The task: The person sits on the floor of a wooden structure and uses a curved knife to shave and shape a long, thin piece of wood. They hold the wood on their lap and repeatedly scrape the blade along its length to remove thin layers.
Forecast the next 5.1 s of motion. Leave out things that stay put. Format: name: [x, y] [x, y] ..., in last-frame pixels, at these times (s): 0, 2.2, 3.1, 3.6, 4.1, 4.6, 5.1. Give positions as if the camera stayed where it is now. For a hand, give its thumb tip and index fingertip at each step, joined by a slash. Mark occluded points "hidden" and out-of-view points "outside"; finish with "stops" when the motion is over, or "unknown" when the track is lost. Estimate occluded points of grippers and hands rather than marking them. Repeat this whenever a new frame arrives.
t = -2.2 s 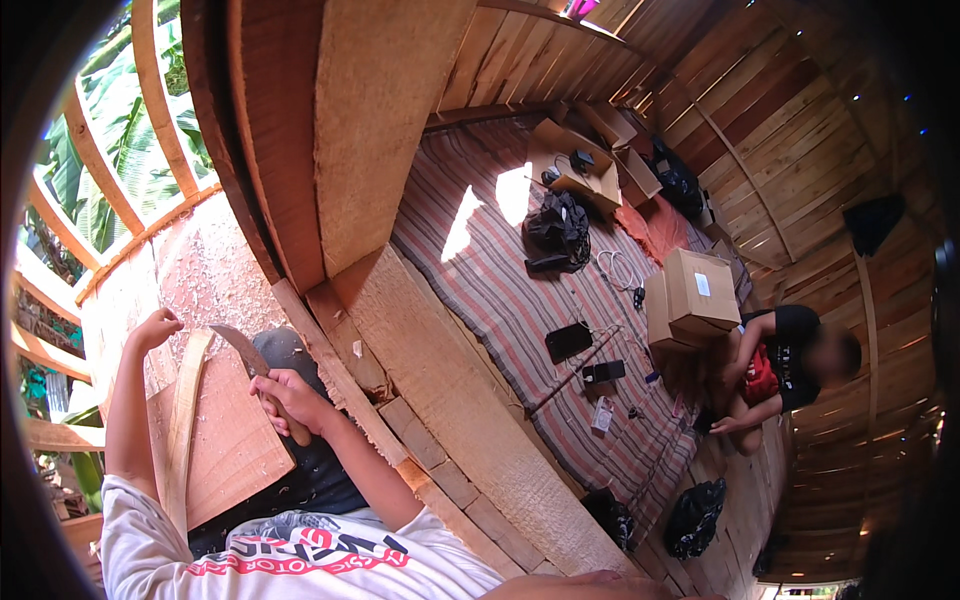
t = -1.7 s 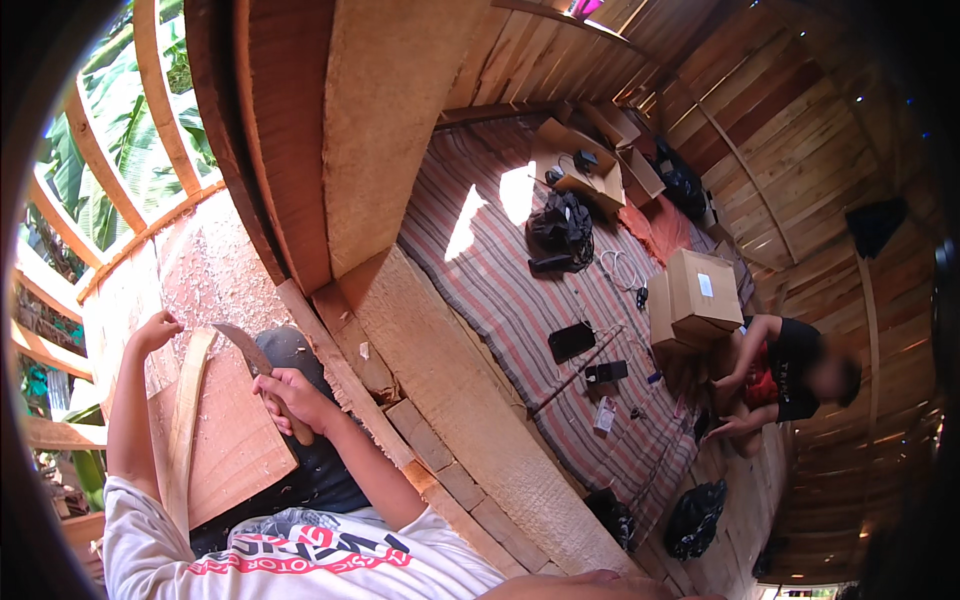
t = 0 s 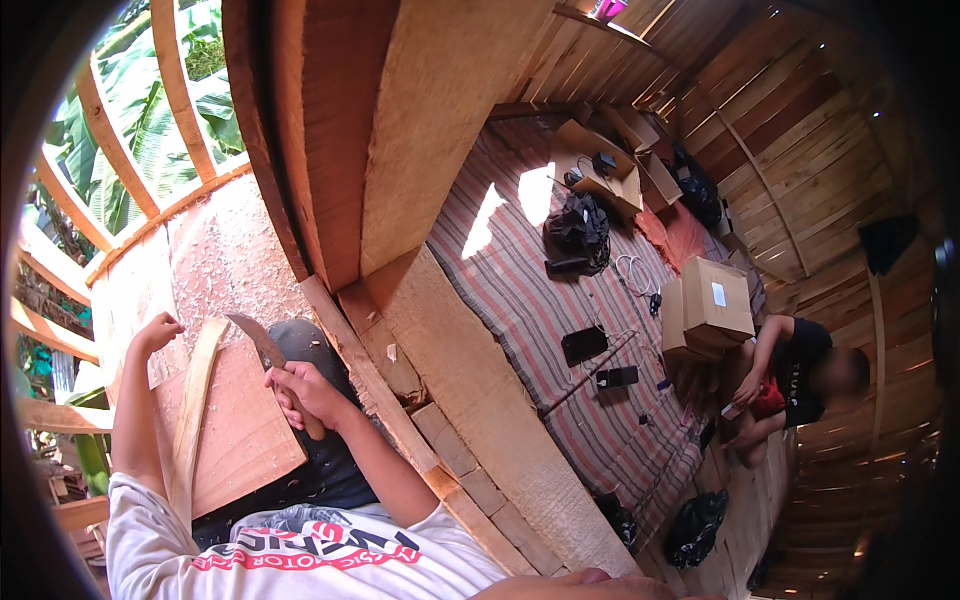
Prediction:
curved knife: [274, 358] hidden [111, 542] [237, 343] [242, 363] [263, 385] [275, 409]
long thin piece of wood: [189, 417] [189, 417] [189, 417] [189, 417] [189, 417] [172, 463] [264, 484]
right hand: [272, 370]/[270, 386] [287, 60]/[259, 117] [71, 258]/[120, 313] [223, 386]/[235, 412] [231, 408]/[242, 425] [252, 412]/[263, 436] [267, 431]/[292, 430]

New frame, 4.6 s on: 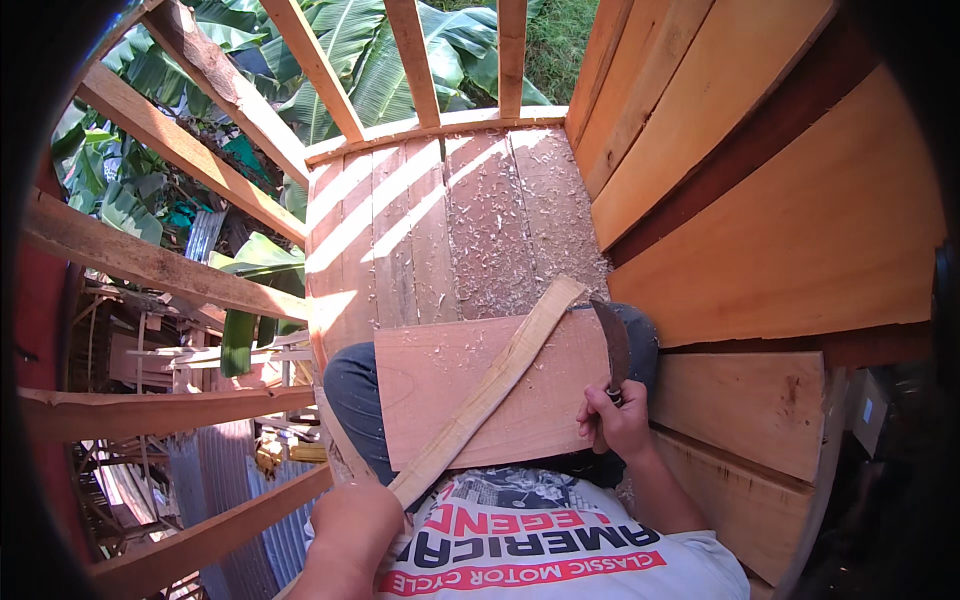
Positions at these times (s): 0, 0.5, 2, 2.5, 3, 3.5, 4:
curved knife: [618, 366] [589, 382] [547, 372] [532, 403] [537, 385] [575, 363] [576, 347]
long thin piece of wood: [474, 409] [476, 426] [511, 438] [511, 441] [516, 436] stops
left hand: outside [421, 503]/[396, 469] [439, 534]/[436, 527] [439, 532]/[437, 526] [441, 531]/[440, 525] stops
right hand: [593, 386]/[592, 410] [578, 402]/[593, 406] [550, 370]/[581, 371] [541, 387]/[570, 388] [558, 357]/[580, 365] [567, 379]/[589, 380] [571, 394]/[576, 378]

